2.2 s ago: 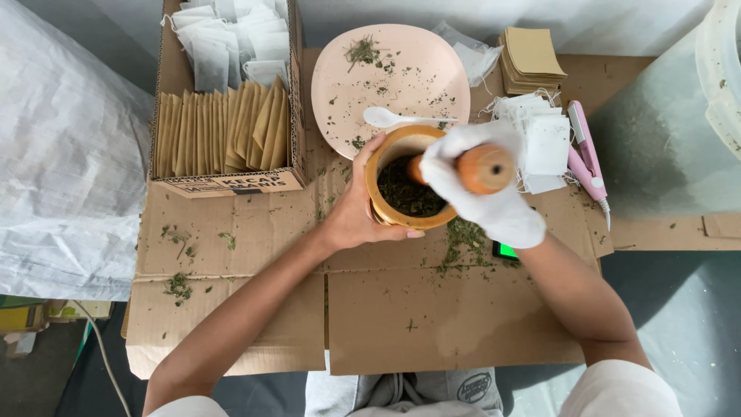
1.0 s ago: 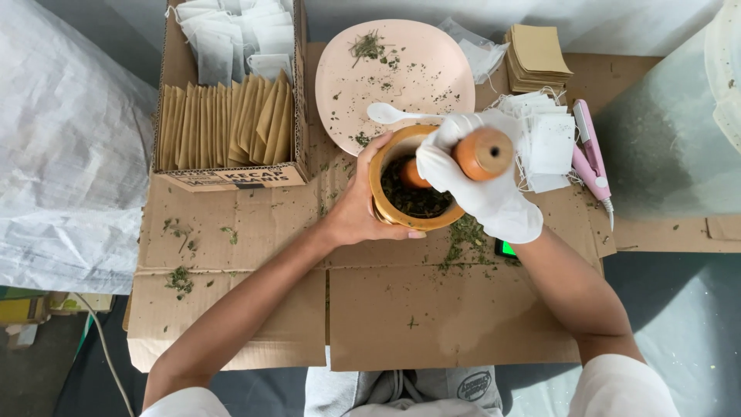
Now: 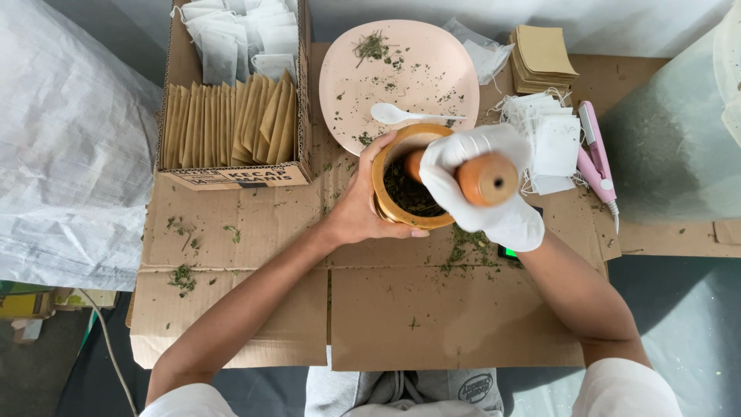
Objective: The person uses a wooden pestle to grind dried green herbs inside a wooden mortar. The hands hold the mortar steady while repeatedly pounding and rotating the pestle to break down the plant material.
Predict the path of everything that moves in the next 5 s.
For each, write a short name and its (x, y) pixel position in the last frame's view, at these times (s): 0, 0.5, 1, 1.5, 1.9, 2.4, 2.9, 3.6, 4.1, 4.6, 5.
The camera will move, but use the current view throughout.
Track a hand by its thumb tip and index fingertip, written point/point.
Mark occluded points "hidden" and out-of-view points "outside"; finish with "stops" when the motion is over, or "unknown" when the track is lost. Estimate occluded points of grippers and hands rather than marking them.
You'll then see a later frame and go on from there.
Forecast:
wooden pestle: (461, 175) (474, 161) (472, 171) (479, 157) (463, 162) (466, 169) (463, 169) (460, 172) (456, 175) stops
right hand: (428, 152)/(445, 166) (434, 144)/(453, 161) (418, 155)/(437, 171) (451, 133)/(468, 156) (431, 149)/(443, 173) (431, 168)/(448, 175) (420, 162)/(435, 172) (417, 163)/(439, 177) (425, 157)/(444, 173) (417, 160)/(428, 173) (411, 167)/(427, 180)

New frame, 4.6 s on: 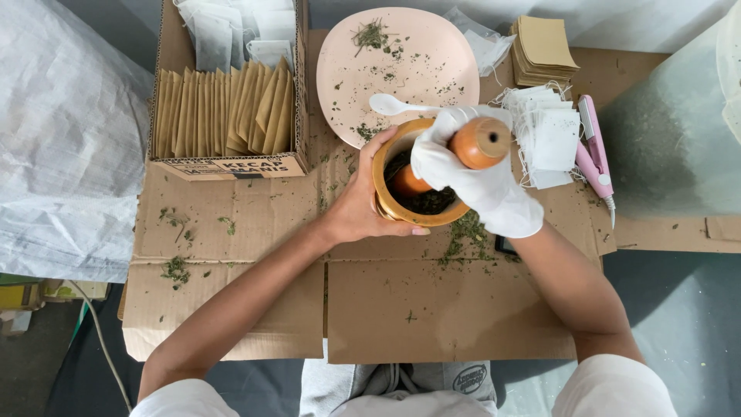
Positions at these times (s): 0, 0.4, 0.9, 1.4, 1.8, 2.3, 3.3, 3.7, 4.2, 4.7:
wooden pestle: (454, 158) (453, 160) (455, 164) (456, 157) (457, 158) (457, 161) (462, 168) (452, 163) (452, 177) (476, 149)
right hand: (415, 150)/(427, 164) (410, 156)/(426, 170) (416, 160)/(429, 170) (416, 151)/(431, 163) (412, 152)/(431, 163) (404, 159)/(419, 171) (415, 170)/(433, 180) (413, 145)/(432, 159) (406, 174)/(424, 183) (439, 115)/(455, 129)

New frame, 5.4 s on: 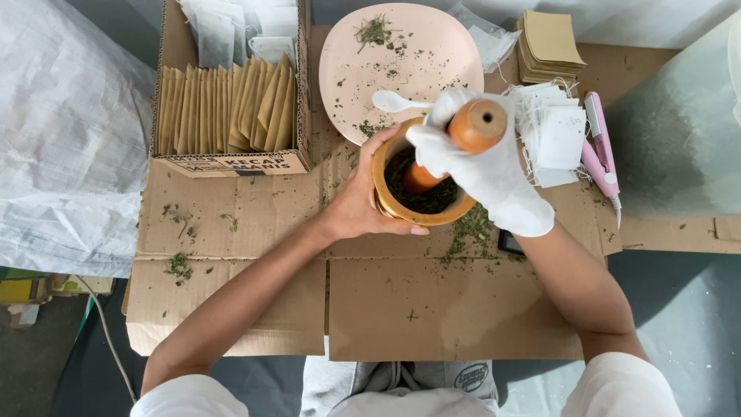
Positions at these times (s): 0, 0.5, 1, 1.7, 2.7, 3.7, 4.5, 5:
wooden pestle: (456, 147) (461, 151) (461, 149) (453, 174) (462, 154) (449, 166) (457, 157) (455, 167)
right hand: (412, 125)/(436, 146) (420, 130)/(441, 142) (423, 128)/(433, 145) (414, 165)/(432, 172) (416, 138)/(437, 148) (404, 161)/(421, 169) (426, 138)/(442, 146) (410, 148)/(437, 170)

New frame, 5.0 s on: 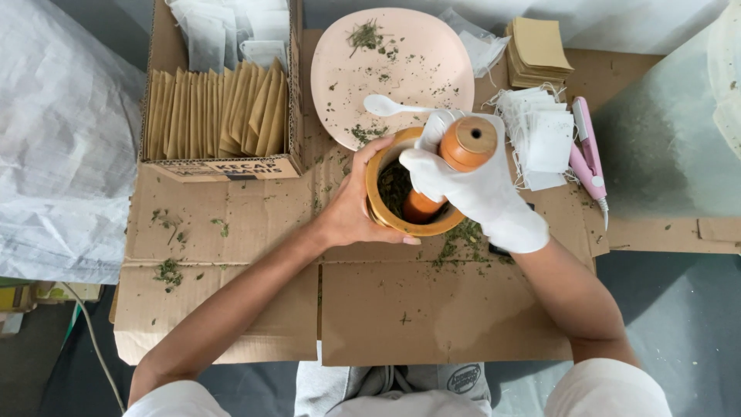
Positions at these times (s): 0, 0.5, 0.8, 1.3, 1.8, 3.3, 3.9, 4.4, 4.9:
wooden pestle: (449, 169) (446, 156) (447, 170) (445, 166) (444, 161) (441, 169) (446, 152) (447, 157) (448, 173)
right hand: (404, 151)/(431, 172) (415, 130)/(430, 137) (404, 159)/(428, 174) (411, 139)/(431, 156) (408, 148)/(429, 161) (416, 151)/(433, 173) (395, 126)/(415, 151) (407, 137)/(423, 149) (401, 160)/(416, 173)

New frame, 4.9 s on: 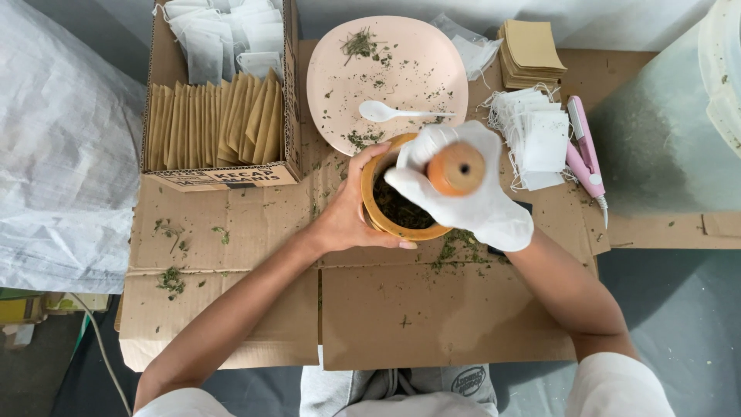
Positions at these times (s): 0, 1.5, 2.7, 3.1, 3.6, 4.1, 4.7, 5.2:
wooden pestle: (443, 175) (444, 153) (461, 165) (441, 177) (445, 156) (436, 175) (445, 165) (450, 152)
right hand: (397, 164)/(411, 176) (399, 124)/(423, 141) (420, 148)/(439, 153) (394, 154)/(416, 166) (401, 129)/(421, 146) (402, 166)/(423, 172) (406, 154)/(425, 161) (407, 125)/(429, 132)

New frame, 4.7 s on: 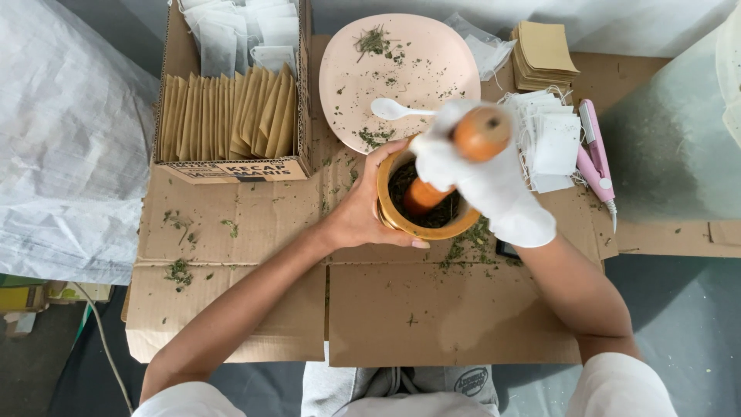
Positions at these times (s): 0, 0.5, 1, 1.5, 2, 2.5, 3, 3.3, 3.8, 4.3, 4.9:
wooden pestle: (457, 161) (462, 148) (446, 172) (441, 176) (474, 147) (463, 154) (449, 161) (484, 146) (450, 164) (454, 165) (478, 177)
right hand: (418, 149)/(437, 157) (420, 120)/(442, 127) (404, 158)/(421, 169) (400, 172)/(418, 171) (441, 118)/(457, 124) (440, 119)/(459, 128) (402, 143)/(424, 159) (447, 125)/(462, 135) (412, 152)/(430, 156) (466, 151)/(487, 141) (447, 184)/(460, 181)

